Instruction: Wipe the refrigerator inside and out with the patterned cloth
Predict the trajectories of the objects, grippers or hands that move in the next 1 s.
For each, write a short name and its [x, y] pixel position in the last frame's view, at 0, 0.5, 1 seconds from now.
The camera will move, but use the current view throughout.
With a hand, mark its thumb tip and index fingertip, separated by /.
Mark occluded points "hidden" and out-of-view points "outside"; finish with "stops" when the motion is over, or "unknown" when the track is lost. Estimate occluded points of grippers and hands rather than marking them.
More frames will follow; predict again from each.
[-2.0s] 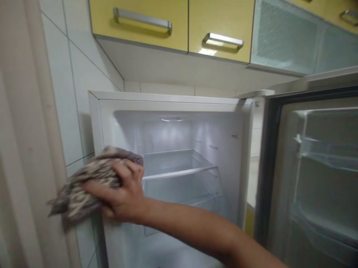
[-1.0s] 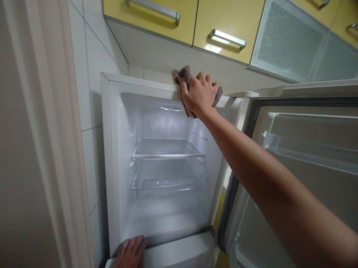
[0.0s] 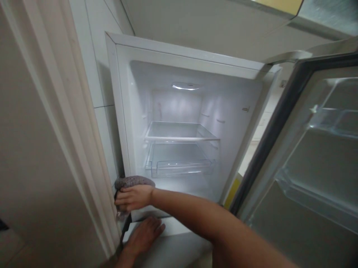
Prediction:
gray-brown patterned cloth: [131, 188] [118, 62] [135, 205]
left hand: [156, 228]/[163, 226] [154, 231]/[163, 229] [145, 260]/[158, 252]
right hand: [122, 205]/[121, 204] [122, 91]/[123, 86] [123, 221]/[125, 222]

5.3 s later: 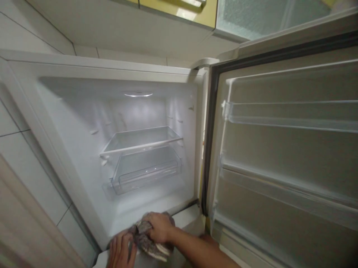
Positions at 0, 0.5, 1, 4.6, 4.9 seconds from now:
gray-brown patterned cloth: [150, 240] outside [274, 254] hidden outside
upper refrigerator door: [285, 149] [285, 149] [285, 149] [120, 152] [117, 145]
left hand: [132, 240]/[133, 235] [208, 247]/[197, 232] [227, 250]/[229, 229] [118, 243]/[91, 234] outside/[171, 243]
right hand: [140, 236]/[139, 229] [233, 237]/[203, 261] [269, 267]/[250, 218] unknown

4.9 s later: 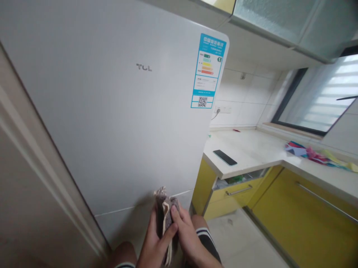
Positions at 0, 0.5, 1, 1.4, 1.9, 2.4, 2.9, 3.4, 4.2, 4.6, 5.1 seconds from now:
gray-brown patterned cloth: [167, 222] [179, 209] [171, 211] [148, 200] [161, 212] [165, 212] [174, 213] [175, 218] [162, 218] [169, 218] [166, 201]
left hand: [170, 218]/[160, 200] [155, 219]/[154, 211] [137, 196]/[141, 191] [118, 181]/[125, 179] [155, 198]/[150, 193] [162, 210]/[168, 199] [158, 208]/[155, 198] [159, 198]/[156, 188] [157, 200]/[148, 185] [159, 204]/[156, 186] [156, 197]/[153, 182]
right hand: [173, 204]/[164, 200] [209, 181]/[195, 176] [194, 170]/[191, 166] [186, 185]/[183, 184] [166, 190]/[170, 200] [168, 195]/[163, 205] [182, 192]/[180, 202] [193, 186]/[185, 180] [177, 200]/[185, 177] [180, 199]/[179, 184] [181, 193]/[180, 179]

